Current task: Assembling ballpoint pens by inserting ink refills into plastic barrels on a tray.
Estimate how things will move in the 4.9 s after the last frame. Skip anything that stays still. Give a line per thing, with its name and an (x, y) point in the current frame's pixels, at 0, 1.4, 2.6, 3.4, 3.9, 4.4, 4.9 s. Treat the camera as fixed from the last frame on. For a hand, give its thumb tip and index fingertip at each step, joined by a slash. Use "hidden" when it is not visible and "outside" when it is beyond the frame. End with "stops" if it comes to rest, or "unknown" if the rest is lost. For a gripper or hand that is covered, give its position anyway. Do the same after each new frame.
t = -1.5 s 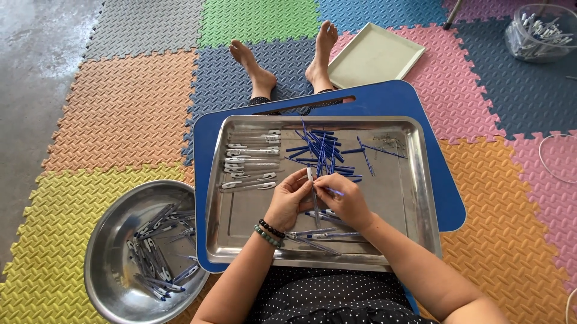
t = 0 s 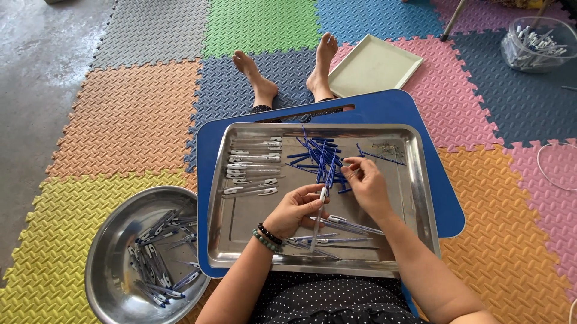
clear pen barrel with white clip: (318, 217) (251, 191) (251, 208) stops
clear pen barrel with white clip: (354, 225) (354, 225) (348, 219) (318, 193) (314, 194) (318, 196) (319, 197)
thin blue ink refill: (330, 178) (417, 128) hidden hidden (358, 168) (348, 174) (345, 179)
left hand: (320, 200)/(324, 185) (263, 196)/(265, 190) (225, 203)/(216, 180) (322, 199)/(321, 178) (315, 192)/(315, 178) (319, 197)/(318, 179) (320, 198)/(318, 180)
right hand: (340, 168)/(343, 162) (408, 130)/(408, 133) (341, 228)/(346, 217) (319, 188)/(323, 190) (364, 160)/(345, 171) (330, 179)/(330, 177) (321, 186)/(324, 183)

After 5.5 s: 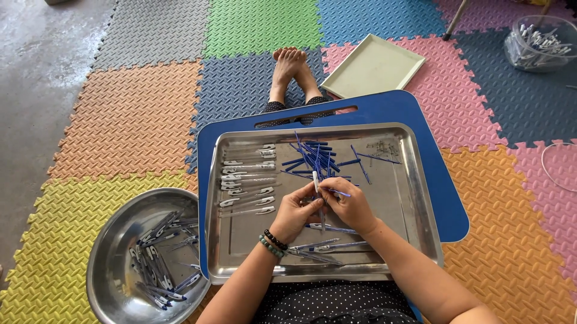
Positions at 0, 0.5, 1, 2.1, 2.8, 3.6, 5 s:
clear pen barrel with white clip: (319, 198) (323, 197) (329, 213) (298, 203) (275, 180) (246, 191) (243, 191)
thin blue ink refill: hidden hidden hidden (332, 179) (405, 142) (381, 142) (377, 139)
left hand: (320, 200)/(315, 181) (325, 202)/(324, 183) (329, 219)/(334, 199) (301, 190)/(305, 190) (275, 178)/(270, 164) (249, 194)/(252, 186) (305, 257)/(307, 244)
right hand: (321, 192)/(318, 187) (336, 167)/(331, 172) (366, 148)/(357, 150) (352, 161)/(344, 161) (393, 139)/(399, 140) (381, 150)/(384, 145) (376, 138)/(362, 147)

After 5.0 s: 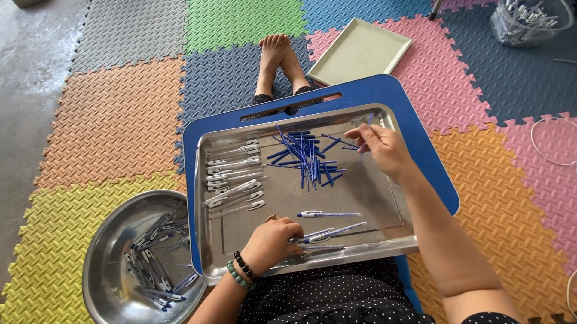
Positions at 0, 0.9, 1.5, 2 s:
clear pen barrel with white clip: (312, 248) (305, 248) (296, 179) (299, 190)
thin blue ink refill: (362, 129) (322, 167) (325, 161) (319, 168)
left hand: (298, 252)/(300, 238) (303, 248)/(302, 247) (296, 174)/(288, 163) (289, 173)/(296, 163)
right hand: (361, 127)/(348, 137) (314, 175)/(308, 167) (321, 161)/(318, 165) (309, 176)/(310, 171)

